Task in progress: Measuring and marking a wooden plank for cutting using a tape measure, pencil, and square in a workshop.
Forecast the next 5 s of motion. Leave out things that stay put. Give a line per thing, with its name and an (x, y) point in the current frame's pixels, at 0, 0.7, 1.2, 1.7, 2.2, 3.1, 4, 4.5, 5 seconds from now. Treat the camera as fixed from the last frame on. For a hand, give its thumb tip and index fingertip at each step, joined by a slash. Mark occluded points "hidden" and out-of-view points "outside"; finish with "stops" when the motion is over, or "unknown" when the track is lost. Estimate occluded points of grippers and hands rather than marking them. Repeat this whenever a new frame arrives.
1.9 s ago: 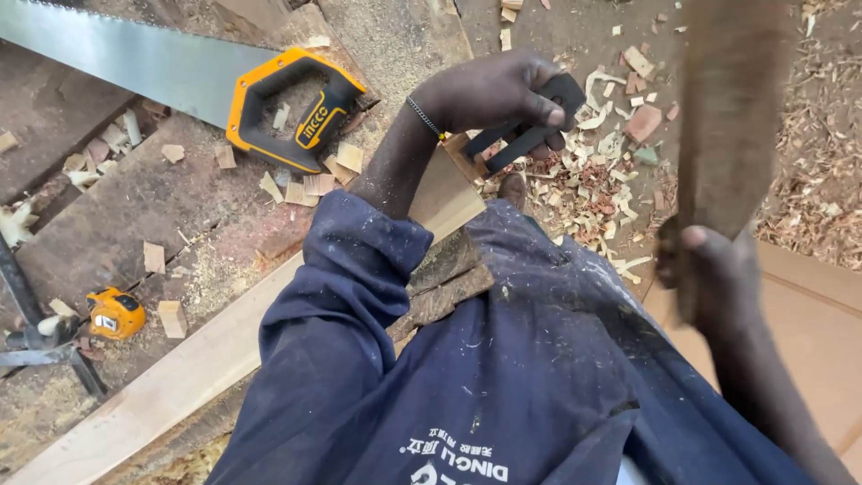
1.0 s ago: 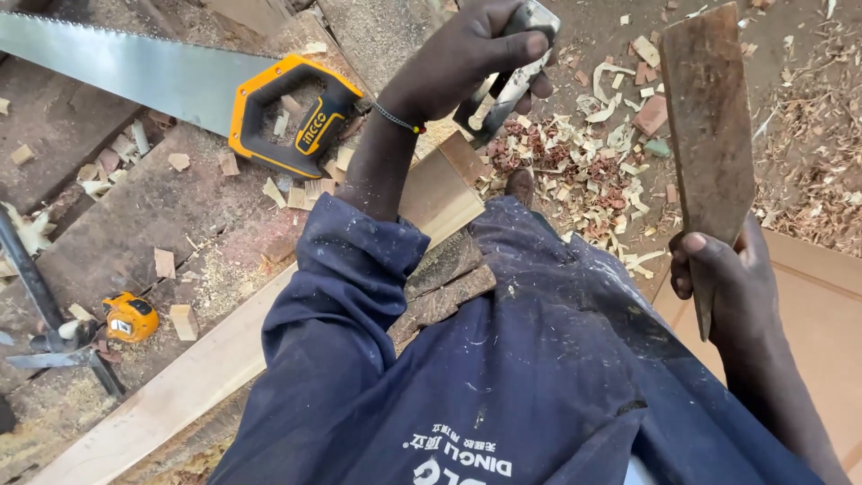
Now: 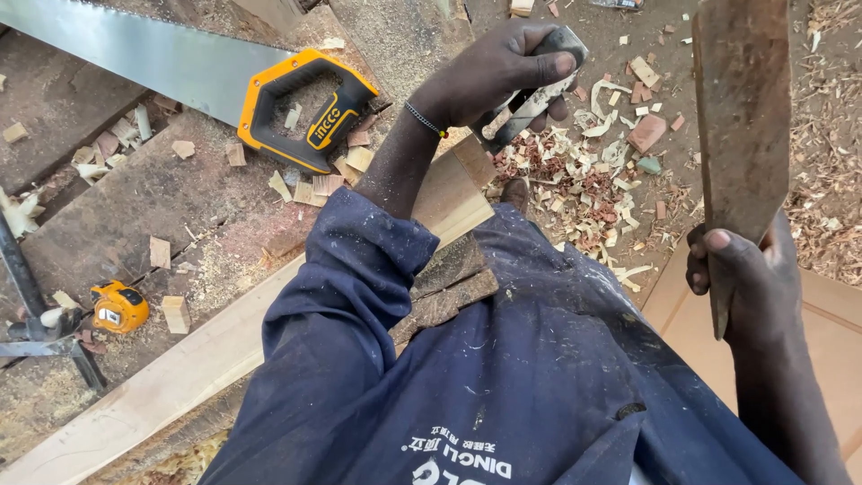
reddish wooden mallet block: (743, 128) (675, 129) (661, 136) (687, 112) (619, 129) (657, 159) (675, 147) (664, 145) (786, 145)
slotted metal plane blade: (533, 97) (529, 103) (519, 101) (512, 102) (499, 117) (536, 127) (527, 130) (517, 137) (541, 142)
left hand: (578, 67)/(568, 72) (570, 88)/(565, 92) (563, 81)/(554, 82) (558, 81)/(547, 83) (552, 94)/(543, 98) (582, 123)/(574, 128) (569, 128)/(556, 132) (560, 116)/(551, 127) (584, 122)/(558, 125)
right hand: (715, 237)/(725, 210) (656, 248)/(654, 233) (671, 247)/(683, 197) (657, 228)/(674, 180) (636, 233)/(659, 158) (667, 269)/(678, 231) (651, 265)/(658, 231) (657, 245)/(662, 223) (721, 262)/(728, 225)

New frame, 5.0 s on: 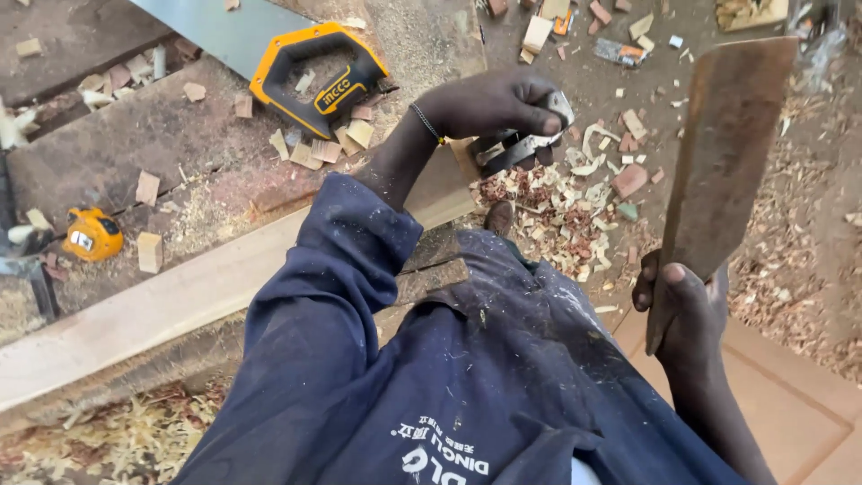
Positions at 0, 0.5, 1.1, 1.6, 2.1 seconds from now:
reddish wooden mallet block: (721, 168) (630, 219) (677, 210) (352, 239) (166, 340)
slotted metal plane blade: (523, 137) (506, 156) (446, 126) (246, 181) hidden
long pale grooved plank: (209, 290) (209, 290) (209, 290) (209, 290) (191, 300)
left hand: (563, 129)/(540, 130) (552, 140)/(550, 138) (451, 89)/(480, 48) (286, 202)/(283, 207) (295, 361)/(302, 349)
right hand: (661, 269)/(673, 242) (618, 279)/(639, 240) (641, 247)/(643, 226) (442, 196)/(443, 144) (327, 275)/(293, 205)

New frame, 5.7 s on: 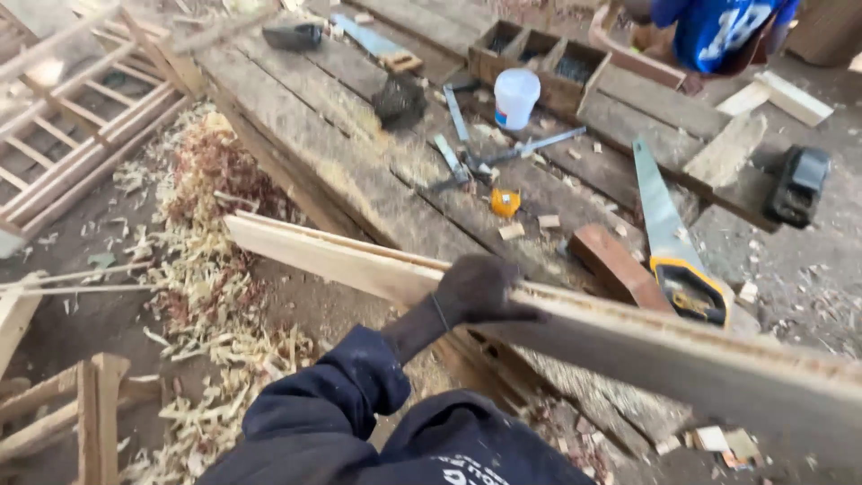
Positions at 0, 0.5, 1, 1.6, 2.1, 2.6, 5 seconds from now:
long pale grooved plank: (552, 323) (452, 226) (434, 228) (422, 230) (434, 281) stops
orange tape measure: (505, 202) (505, 202) (505, 202) (505, 202) (537, 209) (589, 335) (632, 388)
left hand: (546, 314)/(515, 285) (477, 256)/(472, 229) (448, 272)/(451, 236) (479, 213)/(468, 210) (554, 205)/(537, 196) (581, 323)/(577, 312) (456, 240)/(461, 239)

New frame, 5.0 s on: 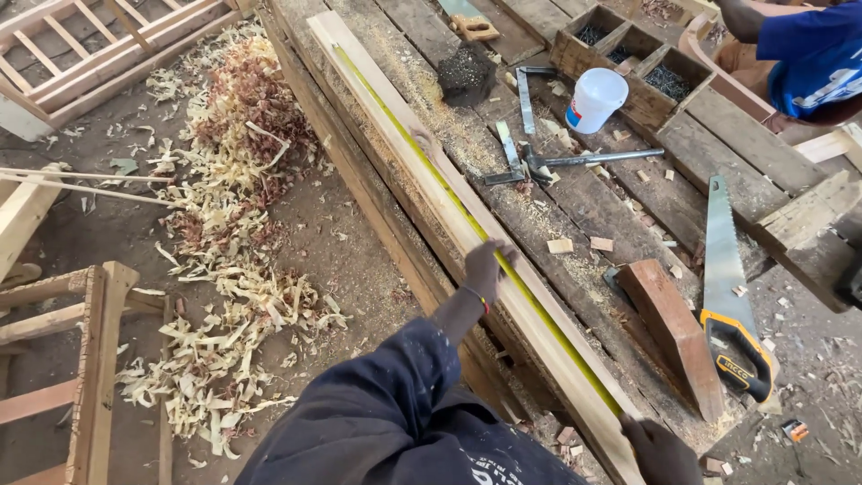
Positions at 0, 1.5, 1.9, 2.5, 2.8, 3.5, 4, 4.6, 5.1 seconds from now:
orange tape measure: (649, 445) outside outside outside outside outside outside (529, 265) (542, 238)
left hand: (500, 248)/(508, 250) outside outside outside outside outside outside (522, 247)/(530, 241) (541, 207)/(546, 217)

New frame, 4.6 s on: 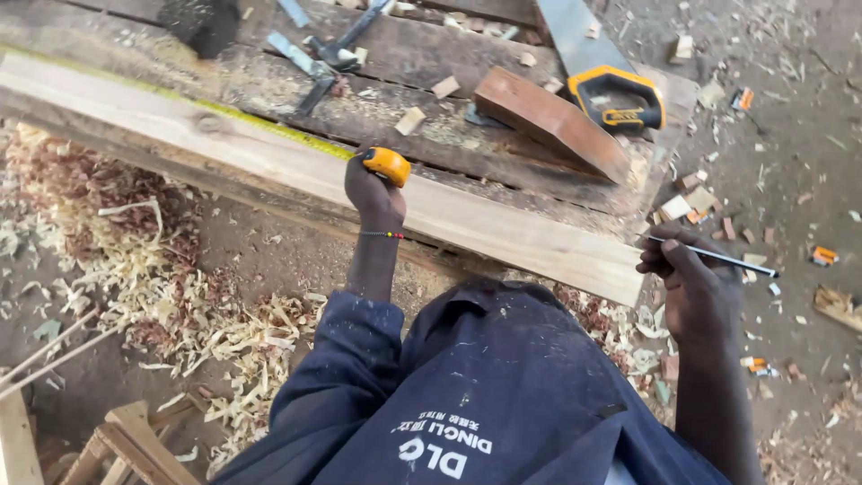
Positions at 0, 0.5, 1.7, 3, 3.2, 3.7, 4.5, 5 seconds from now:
orange tape measure: (387, 166) (390, 126) (379, 127) stops
metal try square: (303, 63) (303, 63) (576, 221) (628, 268) stops
thin dark pencil: (711, 255) (674, 256) (604, 294) (632, 315) (633, 314) (666, 331) (665, 272) (684, 328)
left hand: (368, 153)/(371, 141) (363, 96)/(379, 100) (547, 283)/(570, 275) (578, 312)/(622, 283) (578, 311)/(621, 284) (578, 308)/(613, 282) (574, 307)/(611, 278) (585, 319)/(623, 264)
right hand: (668, 245)/(656, 232) (631, 240)/(625, 229) (584, 292)/(567, 291) (609, 306)/(595, 308) (610, 307)/(596, 308) (650, 314)/(626, 318) (644, 252)/(644, 260) (611, 310)/(599, 311)

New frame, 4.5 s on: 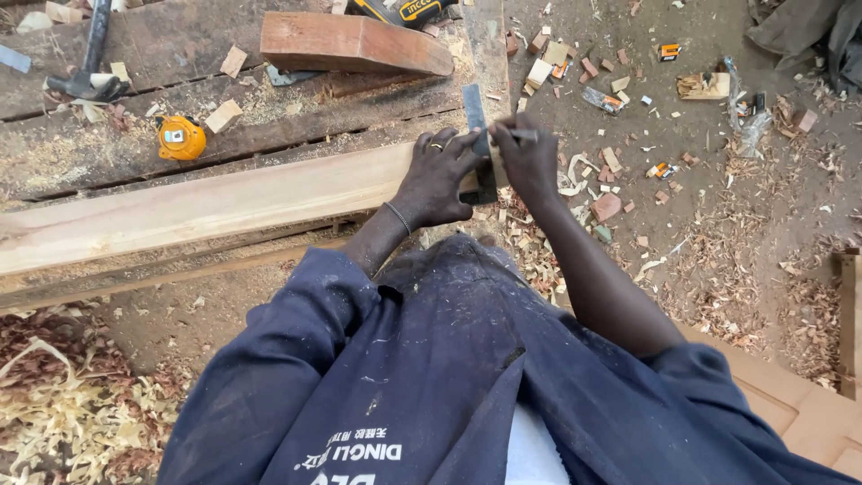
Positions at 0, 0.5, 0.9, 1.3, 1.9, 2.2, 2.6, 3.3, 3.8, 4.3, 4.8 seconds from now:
long pale grooved plank: (249, 201) (249, 201) (256, 193) (247, 169) (249, 178) (255, 183) (259, 185) (254, 179) (249, 168) (237, 170) (228, 176)
metal try square: (480, 145) (486, 149) (570, 148) (511, 112) (484, 110) (488, 114) (488, 114) (489, 112) (484, 107) (483, 107) (517, 124)
thin dark pencil: (519, 135) (560, 177) (591, 207) (561, 193) (512, 171) (510, 180) (510, 183) (549, 183) (518, 181) (533, 192) (536, 207)
left hand: (463, 211)/(480, 166) (478, 215)/(483, 147) (468, 196)/(475, 131) (468, 135)/(469, 123) (471, 201)/(487, 152) (469, 194)/(490, 156) (473, 189)/(492, 160) (468, 188)/(487, 161) (468, 177)/(485, 144) (466, 177)/(485, 145) (484, 198)/(490, 144)
right hand: (492, 127)/(498, 134) (496, 194)/(488, 201) (565, 203)/(556, 200) (517, 172)/(506, 172) (489, 168)/(482, 183) (488, 177)/(484, 195) (488, 179)/(482, 195) (535, 166)/(517, 185) (503, 174)/(509, 169) (516, 178)/(516, 181) (511, 172)/(503, 167)

